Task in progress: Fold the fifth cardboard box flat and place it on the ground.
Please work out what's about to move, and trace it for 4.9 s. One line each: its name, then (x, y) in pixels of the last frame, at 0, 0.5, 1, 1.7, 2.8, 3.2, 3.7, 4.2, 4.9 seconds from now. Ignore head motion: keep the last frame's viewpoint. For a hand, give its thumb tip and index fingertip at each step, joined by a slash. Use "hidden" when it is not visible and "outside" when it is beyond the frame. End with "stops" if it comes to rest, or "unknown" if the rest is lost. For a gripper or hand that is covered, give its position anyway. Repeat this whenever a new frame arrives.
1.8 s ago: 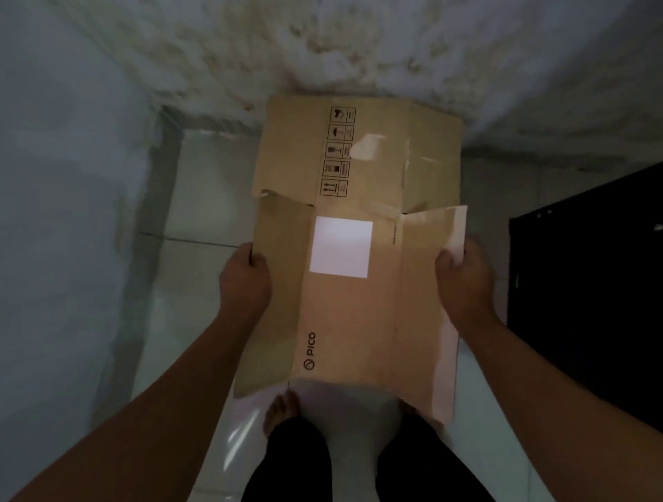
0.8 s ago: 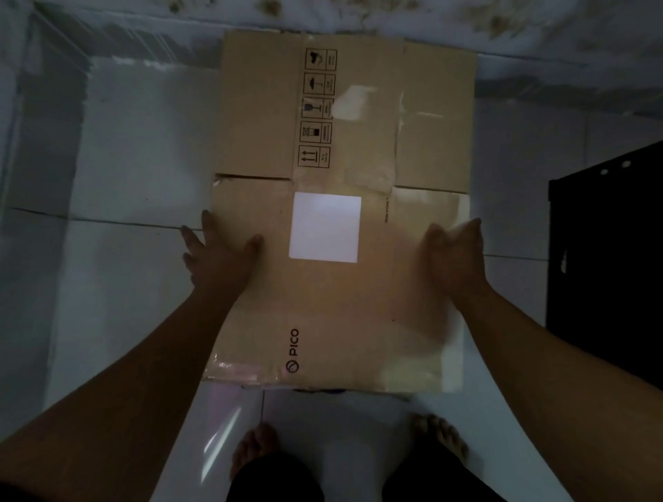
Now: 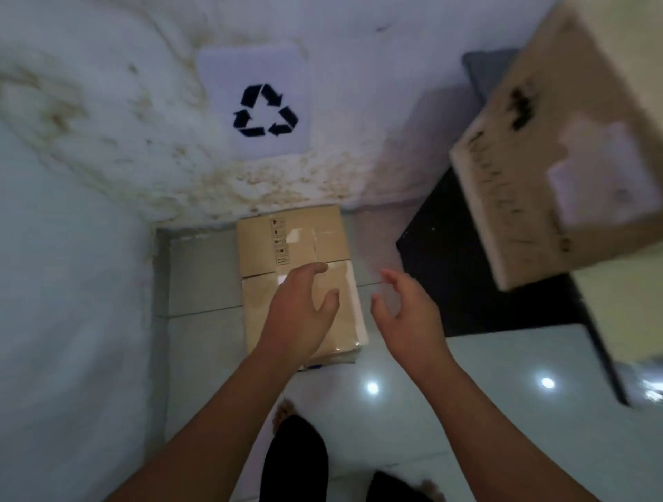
left hand: (333, 285)/(326, 259) outside outside outside outside outside outside outside outside
right hand: (374, 293)/(380, 266) outside outside outside outside outside outside outside outside

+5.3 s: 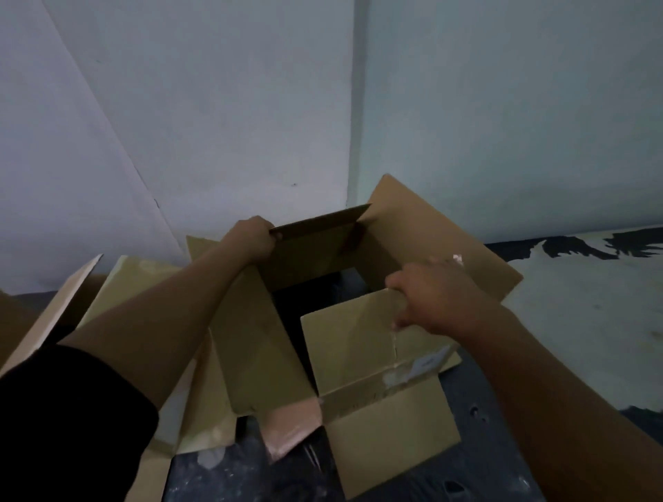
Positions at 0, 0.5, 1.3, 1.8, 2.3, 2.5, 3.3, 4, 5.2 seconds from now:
brown PICO cardboard box with square white label: (342, 321) (392, 319) (422, 376) (407, 380) (396, 366) (390, 361) (337, 356) (385, 402) (382, 401)
left hand: (277, 233)/(268, 245) (288, 235)/(279, 250) (343, 255)/(322, 233) (365, 251)/(361, 236) (350, 232)/(364, 255) (336, 236)/(346, 244) (348, 279)/(339, 251) (367, 414)/(359, 378) (304, 379)/(299, 382)
right hand: (385, 319)/(386, 300) (492, 292)/(482, 303) (474, 364)/(438, 331) (428, 389)/(402, 349) (368, 300)/(360, 274) (362, 283)/(360, 278) (423, 280)/(408, 273) (445, 370)/(464, 343) (425, 397)/(464, 371)

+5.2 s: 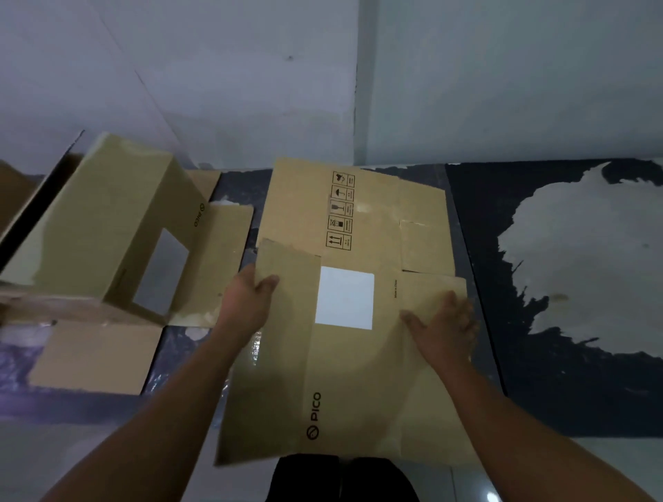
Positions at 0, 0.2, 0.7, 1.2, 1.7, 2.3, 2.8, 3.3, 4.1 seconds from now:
brown PICO cardboard box with square white label: (352, 305) (344, 291) (178, 245) outside outside outside outside outside (47, 314)
left hand: (274, 273)/(271, 277) (258, 273)/(255, 268) (4, 261)/(6, 237) outside outside outside outside outside (17, 325)/(9, 322)
right hand: (404, 311)/(455, 292) (417, 303)/(472, 288) (354, 221)/(365, 215) outside outside outside outside (38, 306)/(46, 309) (77, 318)/(99, 318)

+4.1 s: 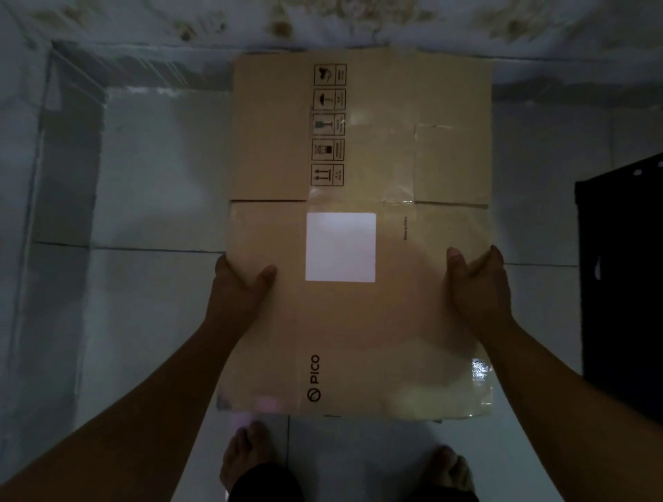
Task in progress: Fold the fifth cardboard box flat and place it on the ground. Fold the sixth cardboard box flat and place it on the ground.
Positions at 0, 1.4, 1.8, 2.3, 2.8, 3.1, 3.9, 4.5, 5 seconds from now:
brown PICO cardboard box with square white label: (357, 236) (474, 303) (474, 303) hidden hidden hidden hidden hidden hidden

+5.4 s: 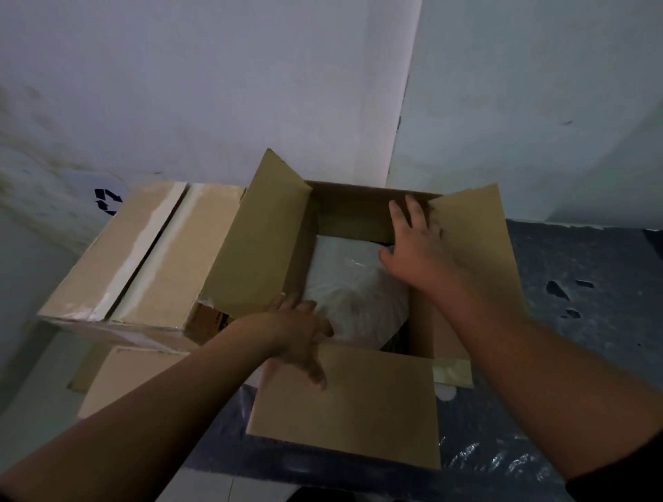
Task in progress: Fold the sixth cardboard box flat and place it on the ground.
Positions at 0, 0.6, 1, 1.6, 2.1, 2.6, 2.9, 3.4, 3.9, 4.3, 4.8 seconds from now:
brown PICO cardboard box with barcode label and torn flap edges: (357, 300) (355, 296) (354, 293) (384, 288) (465, 303) (462, 335) (458, 334) (466, 326) (460, 309) (432, 329) (426, 348)
left hand: (326, 381)/(336, 329) (295, 260)/(272, 216) (286, 250)/(249, 204) (298, 199)/(296, 213) (402, 236)/(386, 205) (412, 278)/(395, 222) (436, 273)/(440, 219) (418, 207)/(423, 200) (380, 182)/(382, 184) (363, 209)/(359, 210) (411, 194)/(402, 212)
right hand: (381, 246)/(395, 198) (392, 236)/(412, 202) (427, 265)/(476, 227) (522, 216)/(517, 206) (585, 213)/(575, 194) (543, 263)/(550, 218) (473, 343)/(462, 313) (382, 395)/(401, 307) (483, 333)/(475, 324) (526, 329)/(552, 278) (502, 360)/(486, 344)

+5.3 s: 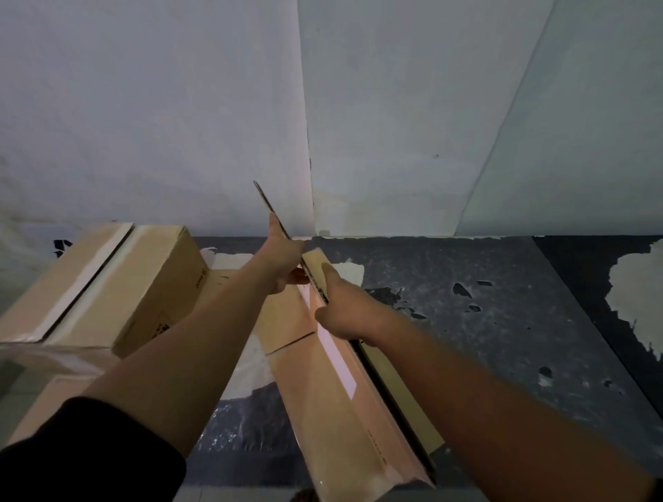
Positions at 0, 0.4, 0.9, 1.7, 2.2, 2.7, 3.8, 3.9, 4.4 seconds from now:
brown PICO cardboard box with barcode label and torn flap edges: (331, 347) (334, 343) (326, 267) (375, 355) (366, 356) (365, 358) outside outside outside
left hand: (310, 247)/(287, 207) (295, 232)/(291, 226) (330, 221)/(319, 192) (383, 357)/(375, 328) (336, 355)/(319, 331) (304, 331)/(301, 329) outside outside outside
right hand: (321, 310)/(320, 264) (329, 259)/(320, 246) (380, 209)/(374, 197) (441, 326)/(452, 319) (405, 372)/(425, 348) (417, 369)/(425, 348) (137, 246)/(133, 224) (56, 252)/(62, 238) outside

